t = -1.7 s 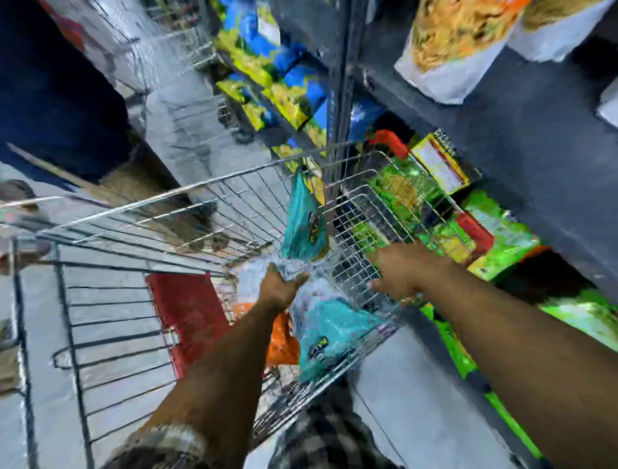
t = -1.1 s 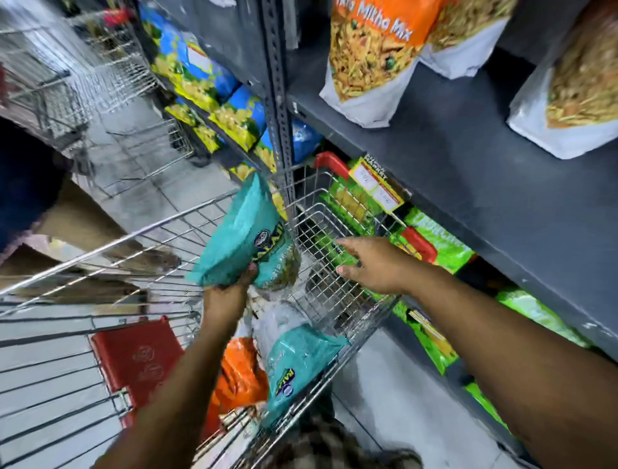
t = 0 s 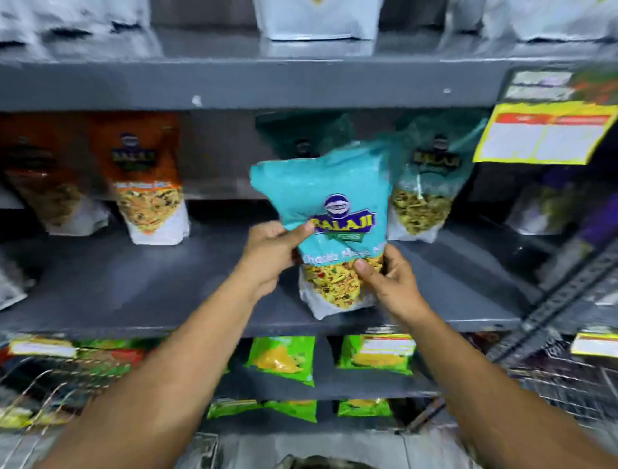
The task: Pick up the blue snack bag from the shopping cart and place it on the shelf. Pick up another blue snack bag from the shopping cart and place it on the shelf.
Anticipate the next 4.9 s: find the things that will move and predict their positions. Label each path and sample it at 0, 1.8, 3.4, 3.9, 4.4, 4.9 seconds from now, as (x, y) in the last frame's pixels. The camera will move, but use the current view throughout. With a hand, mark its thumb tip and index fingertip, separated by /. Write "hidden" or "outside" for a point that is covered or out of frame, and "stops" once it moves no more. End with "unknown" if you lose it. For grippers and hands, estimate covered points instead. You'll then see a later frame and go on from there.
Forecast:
teal-blue Balaji snack bag: (334, 228) hidden (483, 227) stops
teal-blue Balaji snack bag: outside outside (79, 266) (345, 227) (365, 227) (360, 230)
right hand: (356, 263)/(362, 245) outside (155, 244)/(156, 241) (359, 241)/(389, 237) (376, 261)/(415, 248) (300, 320)/(353, 292)

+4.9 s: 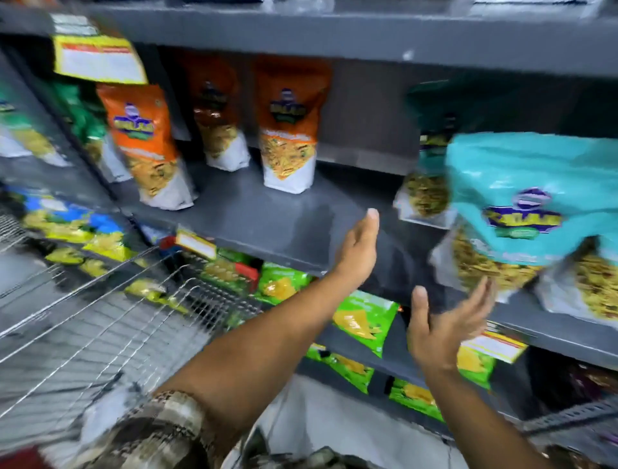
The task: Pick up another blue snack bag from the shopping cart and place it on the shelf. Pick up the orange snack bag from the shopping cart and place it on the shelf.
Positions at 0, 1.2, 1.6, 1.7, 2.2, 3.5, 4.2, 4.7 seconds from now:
orange Balaji snack bag: hidden (111, 438) (109, 361) (69, 327) (223, 180) (228, 154) (236, 151) (242, 158)
left hand: (376, 210)/(386, 222) (101, 449)/(99, 455) (91, 380)/(86, 385) unknown
right hand: (423, 283)/(480, 276) (166, 370)/(162, 356) (168, 359)/(145, 323) (144, 353)/(127, 315) (234, 235)/(236, 225) (245, 117)/(246, 117) (201, 99)/(209, 82) (243, 218)/(272, 182)

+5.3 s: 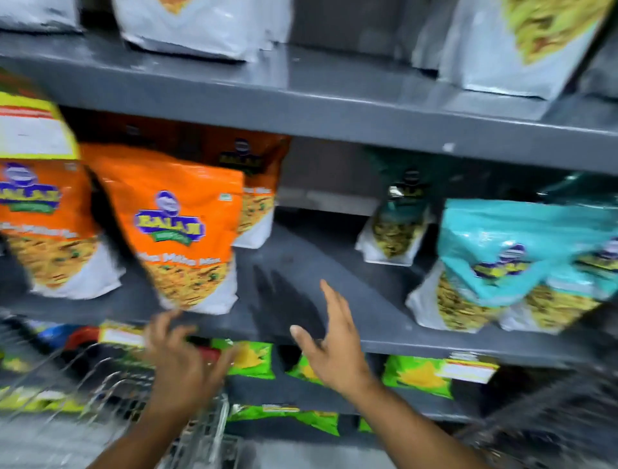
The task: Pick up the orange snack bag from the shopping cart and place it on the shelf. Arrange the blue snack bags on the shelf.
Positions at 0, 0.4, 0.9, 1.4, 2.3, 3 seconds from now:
teal-blue Balaji snack bag: (572, 285) (572, 285) (572, 285) (572, 285) (545, 271) (585, 282)
teal-blue Balaji snack bag: (488, 263) (483, 265) (429, 263) (440, 262) (420, 262) (420, 262)
left hand: (263, 346)/(219, 323) (447, 334)/(413, 281) (393, 345)/(384, 295) (399, 341)/(382, 294) (516, 336)/(492, 303) (542, 349)/(491, 300)
right hand: (309, 325)/(334, 288) (461, 327)/(483, 295) (446, 321)/(467, 294) (537, 204)/(547, 191) (590, 220)/(577, 209) outside

